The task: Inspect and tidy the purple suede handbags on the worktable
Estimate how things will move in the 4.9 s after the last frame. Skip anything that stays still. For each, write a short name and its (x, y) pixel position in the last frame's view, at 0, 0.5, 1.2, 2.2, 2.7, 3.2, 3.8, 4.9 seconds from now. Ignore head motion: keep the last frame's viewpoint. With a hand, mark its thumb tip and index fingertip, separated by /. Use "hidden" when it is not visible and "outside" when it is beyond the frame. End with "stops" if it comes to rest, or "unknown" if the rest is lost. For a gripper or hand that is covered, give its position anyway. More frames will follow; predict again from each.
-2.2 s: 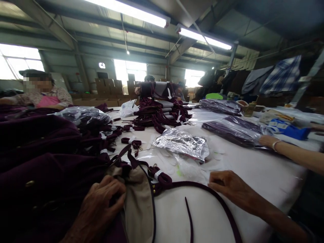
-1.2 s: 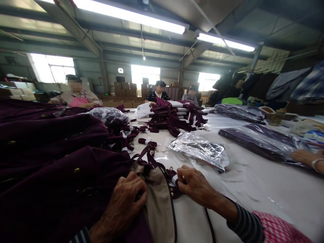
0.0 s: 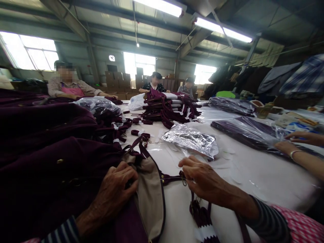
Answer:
purple suede handbag with beige lining: (86, 189) (86, 189) (86, 188) (85, 188) (85, 188) (79, 196) (79, 195) (86, 187)
bundled purple strap with metal clasps: (204, 225) (203, 221) (204, 223) (204, 223) (204, 218) (197, 225) (196, 228) (188, 230)
right hand: (190, 178)/(191, 182) (182, 171)/(184, 172) (206, 168)/(212, 174) (198, 172)/(186, 164) (182, 171)/(185, 176) (162, 184)/(170, 189) (160, 185)/(165, 187) (148, 193)/(149, 195)

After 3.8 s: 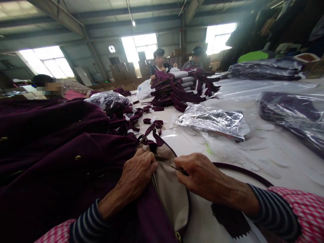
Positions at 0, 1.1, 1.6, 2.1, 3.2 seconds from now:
purple suede handbag with beige lining: (104, 186) (109, 178) (108, 168) (106, 157) (111, 182)
bundled purple strap with metal clasps: (230, 219) (219, 217) hidden hidden (206, 202)
right hand: (181, 172)/(187, 176) (169, 180)/(170, 182) unknown

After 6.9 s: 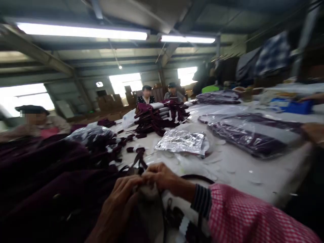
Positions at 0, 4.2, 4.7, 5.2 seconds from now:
purple suede handbag with beige lining: (94, 209) (116, 219) (118, 226) outside
left hand: (135, 194)/(143, 186) (133, 151)/(131, 157) (132, 154)/(130, 155) outside
right hand: (141, 177)/(145, 182) (176, 224)/(177, 227) (180, 216)/(176, 217) outside

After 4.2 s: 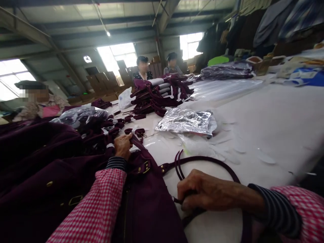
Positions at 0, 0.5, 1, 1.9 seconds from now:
purple suede handbag with beige lining: (119, 199) (121, 207) outside outside
left hand: (132, 132)/(130, 137) (131, 135)/(129, 136) outside outside
right hand: (183, 208)/(184, 210) (186, 198)/(182, 199) (196, 235)/(188, 228) outside

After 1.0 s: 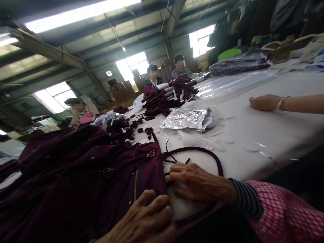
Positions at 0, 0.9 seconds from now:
left hand: (172, 241)/(180, 241) (148, 211)/(160, 198)
right hand: (178, 192)/(173, 187) (178, 200)/(188, 199)

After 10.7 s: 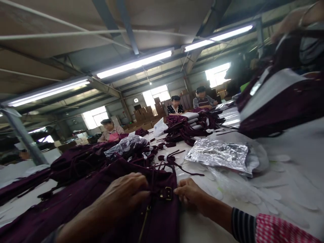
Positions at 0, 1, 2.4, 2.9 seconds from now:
purple suede handbag with gold buckles: (122, 209) (127, 190) (127, 198) (128, 202)
left hand: (146, 194)/(146, 197) (171, 163)/(168, 166) (163, 157)/(163, 156) (162, 159)/(160, 159)
right hand: (177, 193)/(180, 193) (177, 197)/(179, 196) (174, 166)/(171, 166) outside

